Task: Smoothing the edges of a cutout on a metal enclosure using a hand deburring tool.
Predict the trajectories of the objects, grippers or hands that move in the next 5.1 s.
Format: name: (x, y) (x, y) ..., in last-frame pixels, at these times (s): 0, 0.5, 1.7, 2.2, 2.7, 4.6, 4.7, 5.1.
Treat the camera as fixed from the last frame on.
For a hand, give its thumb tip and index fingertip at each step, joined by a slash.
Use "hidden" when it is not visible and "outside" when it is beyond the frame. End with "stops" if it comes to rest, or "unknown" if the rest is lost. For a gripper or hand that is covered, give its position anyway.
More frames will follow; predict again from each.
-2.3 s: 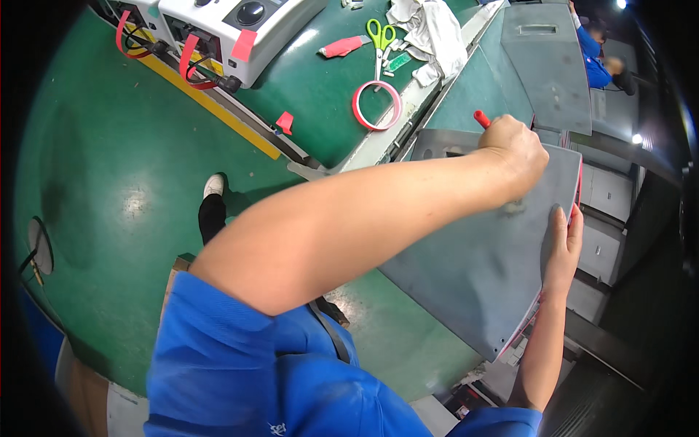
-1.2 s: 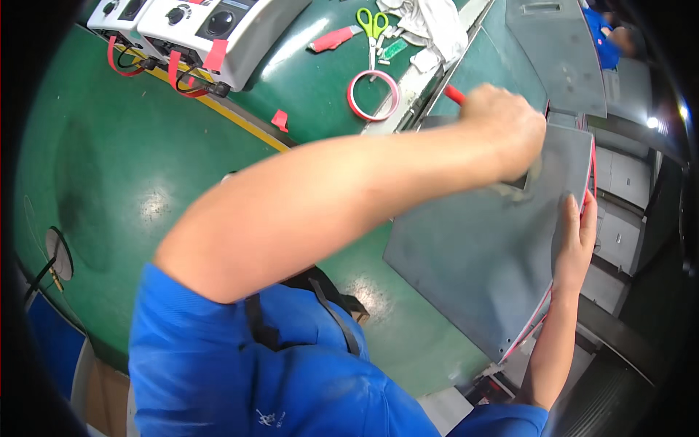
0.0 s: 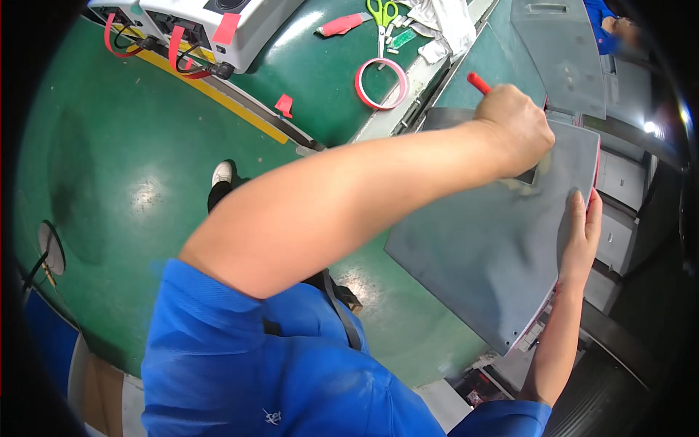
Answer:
gray metal enclosure with red-taped rim: (497, 221) (496, 218) (497, 217) (490, 222) (500, 229) (514, 225) (514, 225) (509, 215)
red-handled deburring file: (486, 91) (488, 99) (483, 90) (442, 108) (531, 142) (457, 163) (457, 163) (495, 175)
left hand: (513, 143)/(508, 145) (511, 149)/(507, 149) (513, 143)/(512, 144) (464, 123)/(457, 125) (534, 129)/(543, 150) (454, 165)/(458, 179) (453, 164)/(458, 177) (476, 197)/(479, 195)
right hand: (579, 195)/(575, 186) (579, 195)/(577, 187) (583, 194)/(581, 187) (582, 198)/(578, 190) (580, 194)/(577, 189) (617, 222)/(621, 218) stops

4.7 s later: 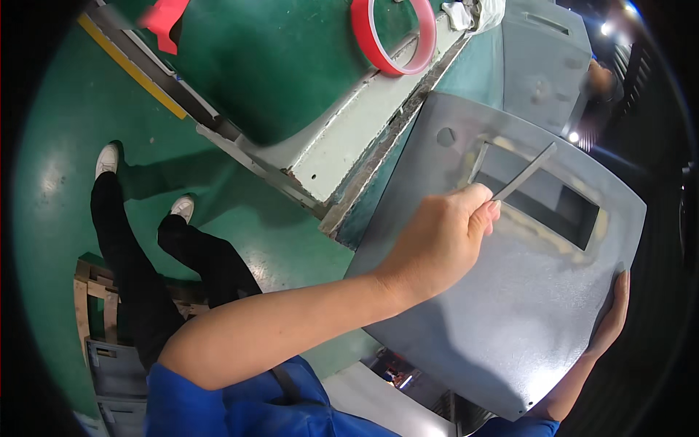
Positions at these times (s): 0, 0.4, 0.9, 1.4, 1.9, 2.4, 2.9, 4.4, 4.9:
red-handled deburring file: (498, 197) (545, 224) (584, 246) (570, 264) (570, 263) (569, 266) (569, 265) (575, 257) (574, 250)
left hand: (498, 201)/(491, 218) (511, 251)/(512, 247) (563, 288)/(558, 275) (543, 310)/(552, 265) (542, 313)/(556, 261) (543, 310)/(550, 268) (543, 311)/(553, 263) (550, 301)/(557, 256) (548, 295)/(557, 249)
right hand: (627, 278)/(622, 267) (626, 279)/(619, 265) (619, 280)/(615, 266) (611, 293)/(612, 283) (618, 293)/(618, 284) (619, 292)/(618, 281) (618, 292)/(619, 283) (614, 292)/(615, 282) (613, 290)/(614, 281)

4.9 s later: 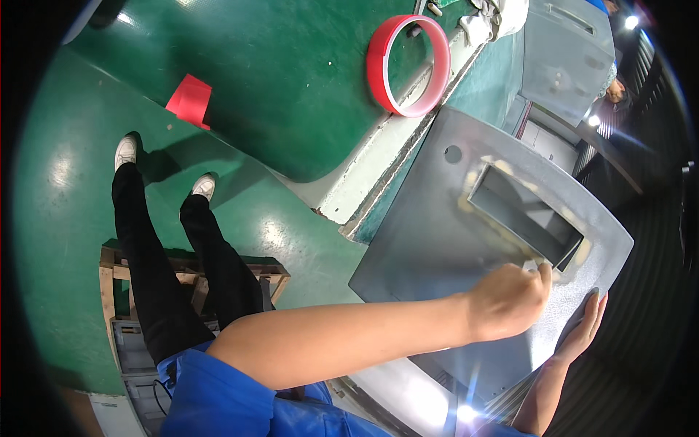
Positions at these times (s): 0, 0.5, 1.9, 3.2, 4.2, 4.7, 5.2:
gray metal enclosure with red-taped rim: (488, 251) (488, 251) (488, 253) (490, 241) (492, 254) (512, 258) (561, 291)
red-handled deburring file: (555, 268) (555, 269) (551, 273) (564, 254) (526, 258) (512, 307) (523, 281)
left hand: (525, 301)/(540, 264) (525, 304)/(536, 268) (523, 307)/(534, 270) (532, 280)/(528, 274) (508, 268)/(503, 264) (545, 290)/(529, 307) (553, 276)/(529, 281)
right hand: (595, 302)/(600, 292) (597, 305)/(601, 298) (598, 305)/(602, 296) (594, 301)/(599, 292) (574, 329)/(579, 315) (569, 302)/(573, 284) (584, 279)/(583, 266)

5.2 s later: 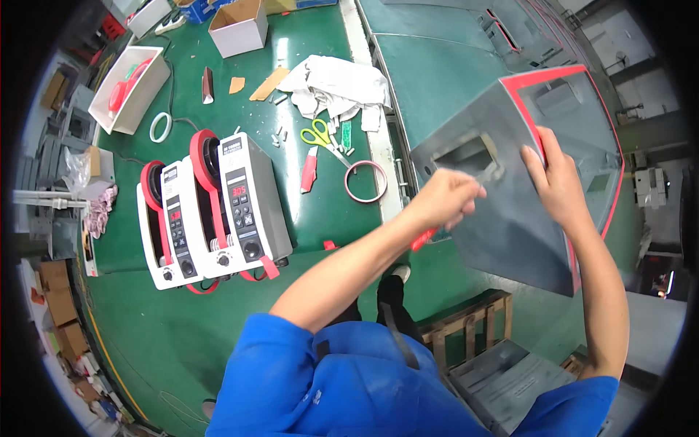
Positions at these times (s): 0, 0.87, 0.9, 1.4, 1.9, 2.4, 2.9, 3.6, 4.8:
gray metal enclosure with red-taped rim: (519, 180) (540, 171) (540, 167) (537, 167) (534, 170) (530, 170) (530, 167) (546, 148) (494, 52)
red-handled deburring file: (448, 215) (445, 207) (444, 209) (438, 176) (432, 177) (428, 172) (429, 177) (440, 284) hidden
left hand: (478, 190)/(482, 202) (478, 176)/(481, 189) (474, 179)/(477, 192) (464, 153)/(469, 165) (457, 155)/(461, 168) (452, 156)/(456, 169) (454, 159)/(456, 171) (435, 251)/(440, 255) (388, 98)/(384, 96)
right hand: (529, 151)/(533, 137) (524, 156)/(534, 151) (523, 156)/(533, 151) (520, 156)/(530, 150) (520, 154)/(531, 152) (520, 153)/(529, 152) (518, 151)/(528, 149) (577, 168)/(580, 140) (540, 121)/(535, 116)

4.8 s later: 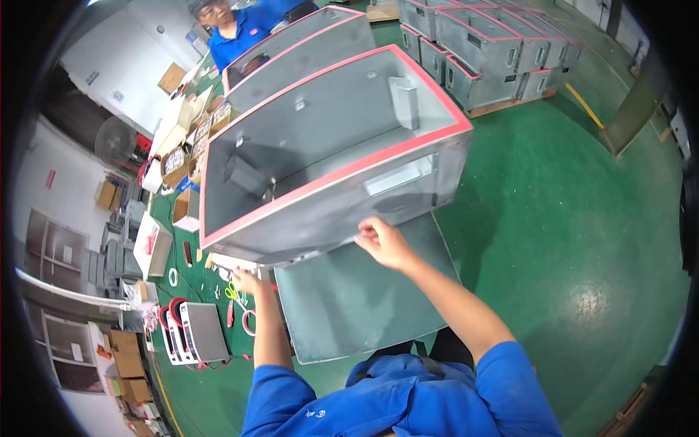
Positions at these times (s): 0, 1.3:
left hand: (239, 269)/(241, 266) (412, 255)/(397, 249)
right hand: (358, 241)/(367, 230) (477, 264)/(476, 267)

